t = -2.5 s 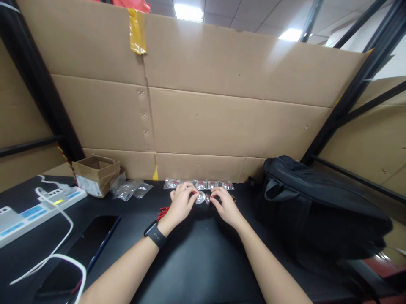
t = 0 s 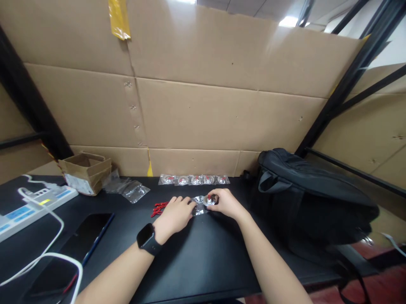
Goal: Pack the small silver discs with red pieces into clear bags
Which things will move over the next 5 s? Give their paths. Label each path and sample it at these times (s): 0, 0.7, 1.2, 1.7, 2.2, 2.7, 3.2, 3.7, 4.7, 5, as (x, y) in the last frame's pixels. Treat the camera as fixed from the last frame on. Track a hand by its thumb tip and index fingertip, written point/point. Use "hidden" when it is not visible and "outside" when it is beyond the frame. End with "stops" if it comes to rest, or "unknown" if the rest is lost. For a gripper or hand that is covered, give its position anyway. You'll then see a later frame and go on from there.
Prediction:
silver disc with red piece: (210, 200) (213, 202) (205, 205) (205, 203) (213, 204) (207, 205) (204, 203) (200, 200) hidden hidden
silver disc with red piece: (212, 200) (214, 202) (207, 205) (207, 203) (214, 204) (208, 205) (205, 203) (202, 200) hidden hidden
small clear plastic bag: (199, 205) (200, 203) (196, 202) (197, 202) (200, 204) (199, 203) (198, 201) stops
left hand: (191, 213)/(196, 207) (196, 219)/(208, 212) (197, 221)/(209, 214) (195, 220)/(208, 215) (196, 221)/(208, 214) (195, 221)/(209, 214) (194, 221)/(207, 217) (195, 220)/(207, 213) (194, 198)/(192, 201) (192, 198)/(194, 188)
right hand: (209, 209)/(208, 199) (212, 210)/(210, 202) (210, 208)/(206, 202) (205, 211)/(202, 205) (218, 211)/(213, 204) (211, 211)/(207, 203) (204, 211)/(205, 198) (204, 207)/(206, 197) (206, 198)/(206, 199) (207, 199)/(208, 201)

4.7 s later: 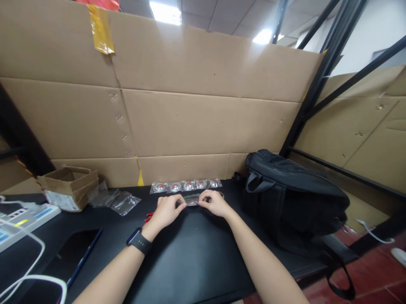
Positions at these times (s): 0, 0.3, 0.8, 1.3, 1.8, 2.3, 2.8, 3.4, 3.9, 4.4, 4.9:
small clear plastic bag: (192, 200) (191, 203) (193, 204) (185, 194) (170, 184) (176, 186) stops
small silver disc: (220, 194) (220, 194) (220, 194) (220, 194) (219, 197) (215, 194) (187, 199) (183, 201) (184, 203) (185, 205) (186, 213)
small red piece: hidden hidden hidden hidden hidden (159, 213) (185, 200) (182, 201) (184, 203) (184, 205) (191, 209)
left hand: (186, 204)/(185, 207) (184, 204)/(186, 194) (188, 210)/(191, 203) (180, 195)/(182, 188) (170, 182)/(169, 180) (158, 211)/(158, 213) (185, 204)/(185, 200) (182, 202)/(184, 203) (182, 203)/(184, 204) (184, 204)/(186, 204) (189, 214)/(192, 208)
right hand: (199, 203)/(199, 204) (200, 204)/(201, 206) (198, 207)/(191, 201) (205, 195)/(204, 191) (218, 202)/(215, 195) (215, 199)/(211, 190) (190, 207)/(190, 193) (185, 210)/(187, 197) (188, 205)/(188, 203) (191, 206)/(189, 209) (196, 208)/(195, 210)

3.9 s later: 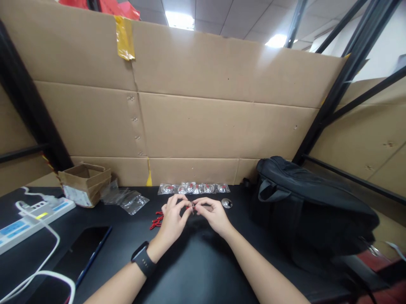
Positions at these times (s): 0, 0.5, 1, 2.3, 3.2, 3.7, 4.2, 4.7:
small silver disc: (193, 208) (194, 210) (194, 218) hidden (204, 213) stops
small silver disc: hidden hidden hidden (195, 204) (192, 206) (191, 205) (191, 209) (191, 211)
small red piece: (192, 208) (192, 209) (198, 214) hidden hidden hidden hidden hidden
small red piece: hidden hidden hidden (188, 202) (190, 205) (190, 206) (193, 209) (194, 211)
left hand: (190, 207)/(192, 208) (192, 208)/(194, 208) (196, 219)/(200, 213) (190, 205)/(191, 202) (190, 206)/(192, 208) (187, 206)/(191, 207) (190, 209)/(192, 210) (187, 205)/(192, 202)
right hand: (196, 210)/(196, 208) (199, 211)/(198, 214) (203, 213)/(203, 216) (197, 210)/(197, 195) (192, 215)/(195, 199) (191, 217)/(197, 206) (191, 219)/(196, 208) (197, 212)/(196, 215)

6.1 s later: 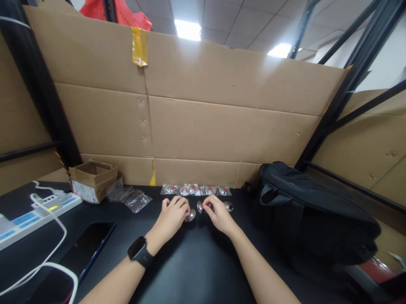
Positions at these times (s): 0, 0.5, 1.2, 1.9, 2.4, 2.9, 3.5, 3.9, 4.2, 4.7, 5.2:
small silver disc: (200, 207) (195, 205) (199, 204) (204, 204) (204, 204) (207, 201) (214, 208) (214, 217) (212, 218) (208, 218) (205, 220)
small silver disc: (190, 215) (193, 206) (197, 204) (202, 204) (202, 204) (205, 201) (212, 207) (212, 217) (210, 218) (206, 218) (203, 219)
small red piece: hidden hidden (194, 205) (198, 203) (199, 204) (203, 201) (215, 206) (214, 215) (209, 215) (207, 215) (203, 214)
small clear plastic bag: (137, 201) (137, 201) (137, 201) (145, 195) (145, 195) (172, 189) (200, 219) (197, 216) (196, 215) (193, 215) (193, 213)
left hand: (189, 210)/(189, 213) (190, 204)/(191, 206) (170, 202)/(168, 192) (147, 207)/(151, 200) (149, 205)/(145, 204) (167, 191)/(165, 184) (196, 228)/(201, 221) (197, 231)/(206, 223) (197, 231)/(209, 227) (196, 235)/(207, 223) (194, 233)/(205, 230)
right hand: (206, 206)/(203, 209) (200, 205)/(199, 207) (196, 213)/(197, 199) (201, 211)/(202, 197) (201, 212)/(202, 198) (205, 209)/(205, 195) (213, 216)/(209, 203) (213, 227)/(210, 218) (209, 228)/(207, 217) (209, 225)/(205, 216) (207, 226)/(204, 218)

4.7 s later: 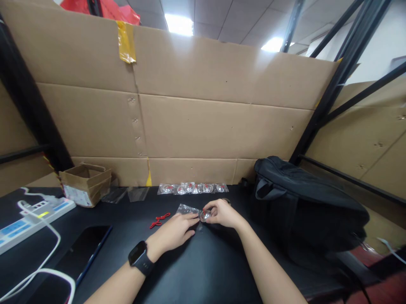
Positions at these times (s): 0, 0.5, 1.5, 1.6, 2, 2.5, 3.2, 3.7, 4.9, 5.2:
small silver disc: (206, 215) (203, 217) (195, 214) (193, 215) (193, 204) hidden hidden hidden hidden hidden
small silver disc: (204, 215) (201, 217) (194, 214) (191, 214) (192, 204) hidden hidden hidden hidden hidden
left hand: (194, 232)/(205, 220) (192, 231)/(204, 227) (184, 227)/(198, 226) (182, 226)/(196, 225) (183, 228)/(196, 228) (180, 215)/(192, 207) (185, 207)/(186, 216) (182, 210)/(183, 214) (183, 210)/(189, 207) (184, 214)/(188, 207)
right hand: (207, 222)/(203, 213) (205, 223)/(202, 216) (195, 218)/(200, 209) (197, 218)/(200, 209) (197, 209)/(198, 206) (205, 215)/(200, 208) (204, 207)/(203, 211) (206, 211)/(196, 203) (198, 211)/(191, 208) (196, 214)/(191, 207)

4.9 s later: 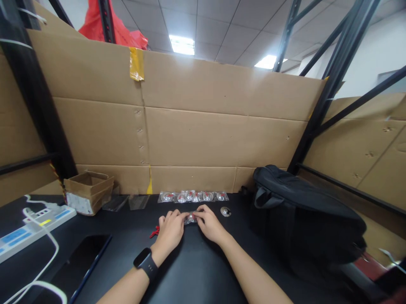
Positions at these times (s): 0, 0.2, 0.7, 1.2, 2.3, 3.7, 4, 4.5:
small clear plastic bag: (191, 219) (190, 219) (193, 216) (208, 192) (221, 196) stops
small silver disc: (225, 211) (225, 211) (225, 211) hidden (224, 213) (224, 212) (222, 209) (199, 210)
small clear plastic bag: (138, 202) (138, 202) (138, 202) (138, 202) (145, 205) (191, 215) stops
left hand: (183, 219)/(189, 216) (185, 223)/(189, 216) (187, 217)/(186, 222) (156, 210)/(158, 208) (146, 209)/(145, 214) (177, 215)/(183, 201) (167, 224)/(168, 223) (183, 212)/(183, 213)
right hand: (198, 220)/(191, 217) (197, 224)/(191, 216) (194, 222)/(194, 212) (207, 196)/(208, 192) (226, 218)/(223, 210) (224, 217)/(222, 210) (222, 215)/(218, 210) (200, 219)/(200, 206)

